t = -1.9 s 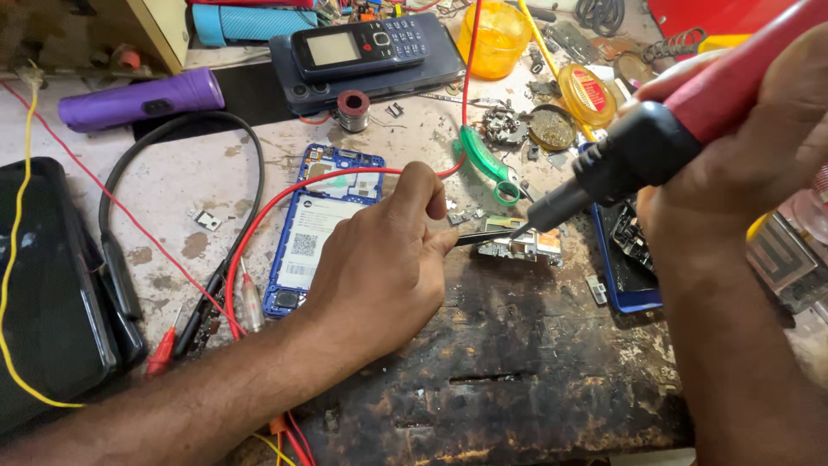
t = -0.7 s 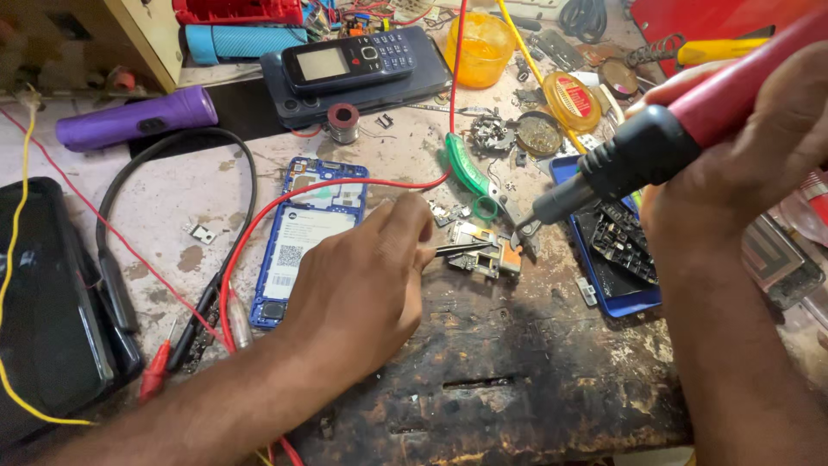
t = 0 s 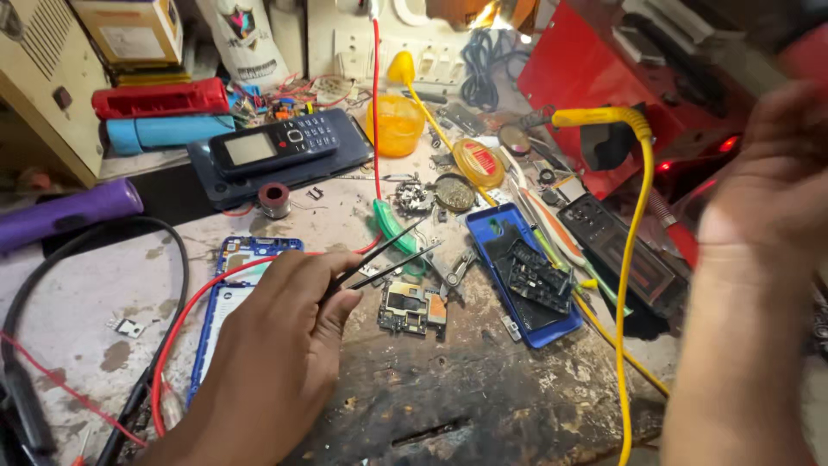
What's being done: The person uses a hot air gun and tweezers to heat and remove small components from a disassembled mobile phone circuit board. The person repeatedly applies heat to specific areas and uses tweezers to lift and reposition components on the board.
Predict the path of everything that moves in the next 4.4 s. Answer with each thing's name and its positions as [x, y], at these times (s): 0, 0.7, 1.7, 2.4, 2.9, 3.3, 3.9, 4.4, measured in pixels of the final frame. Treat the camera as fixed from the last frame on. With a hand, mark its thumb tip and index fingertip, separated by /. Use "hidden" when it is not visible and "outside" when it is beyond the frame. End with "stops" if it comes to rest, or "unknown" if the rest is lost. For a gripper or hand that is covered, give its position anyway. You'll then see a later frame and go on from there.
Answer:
red and black hot air gun: [737, 71] [637, 145] stops
metal tweezers: [366, 269] [372, 274] [605, 337] [583, 375] [516, 316] [479, 289] [570, 378] [542, 369]
small phone circuit board with orange patch: [413, 308] [413, 308] [413, 308] [413, 308] [413, 308] [421, 316] [420, 325] [420, 325]
green-handled cutting pliers: [427, 259] [427, 259] [435, 265] [442, 255] [424, 224] [418, 227] [414, 253] [417, 254]
left hand: [354, 298]/[350, 252] [358, 299]/[363, 264] [393, 248]/[414, 232] [397, 238]/[417, 226] [374, 233]/[379, 205] [367, 238]/[368, 208] [352, 261]/[360, 233] [357, 261]/[371, 234]
right hand: [819, 110]/[792, 87] [719, 188]/[630, 195] [578, 342]/[585, 335] [578, 360]/[593, 375] [439, 349]/[488, 330] [392, 332]/[451, 311] [561, 387]/[558, 329] [505, 364]/[504, 342]

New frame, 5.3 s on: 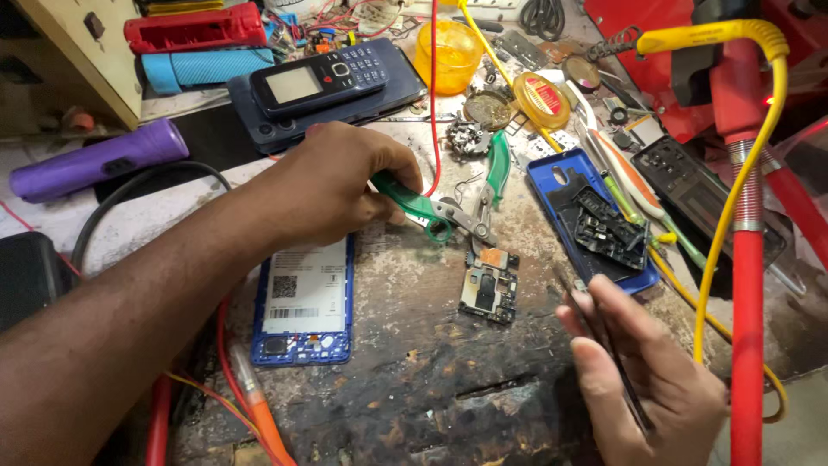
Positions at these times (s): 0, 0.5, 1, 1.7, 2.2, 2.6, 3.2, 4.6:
metal tweezers: [605, 346] [597, 338] [594, 340] [562, 304] [553, 306] stops
left hand: [401, 222]/[419, 188] [419, 229]/[423, 195] [430, 222]/[422, 199] [432, 230]/[420, 205] [432, 230]/[420, 208] [430, 229]/[420, 213] [429, 235]/[413, 225] [418, 239]/[405, 234]
right hand: [588, 340]/[605, 287] [591, 351]/[605, 315] [596, 365]/[590, 322] [558, 314]/[567, 285] [552, 319]/[561, 297] [550, 320]/[552, 293] stops

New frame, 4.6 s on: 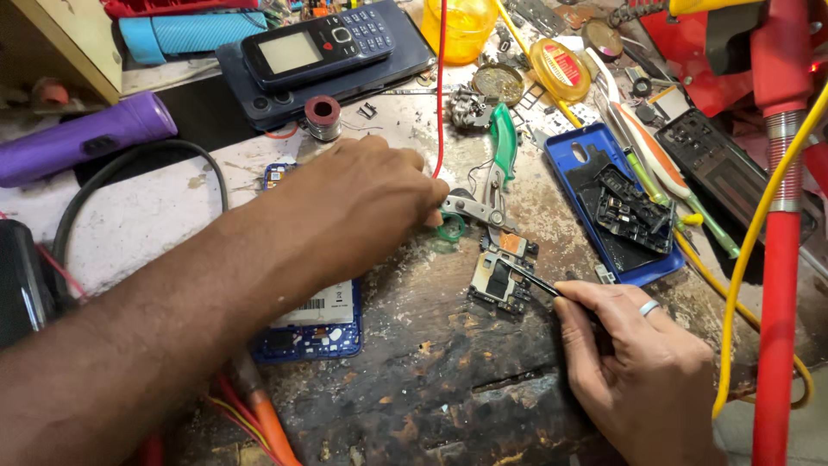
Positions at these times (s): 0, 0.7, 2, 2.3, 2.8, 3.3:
metal tweezers: [569, 300] [561, 297] [595, 295] [591, 294] [581, 294] [575, 301]
left hand: [426, 225]/[411, 220] [422, 216]/[415, 210] [433, 232]/[416, 220] [439, 234]/[435, 210] [436, 231]/[430, 205] [434, 229]/[418, 215]
right hand: [565, 304]/[569, 280] [568, 306]/[569, 283] [594, 300]/[594, 277] [593, 303]/[593, 280] [584, 304]/[586, 281] [571, 314]/[580, 294]

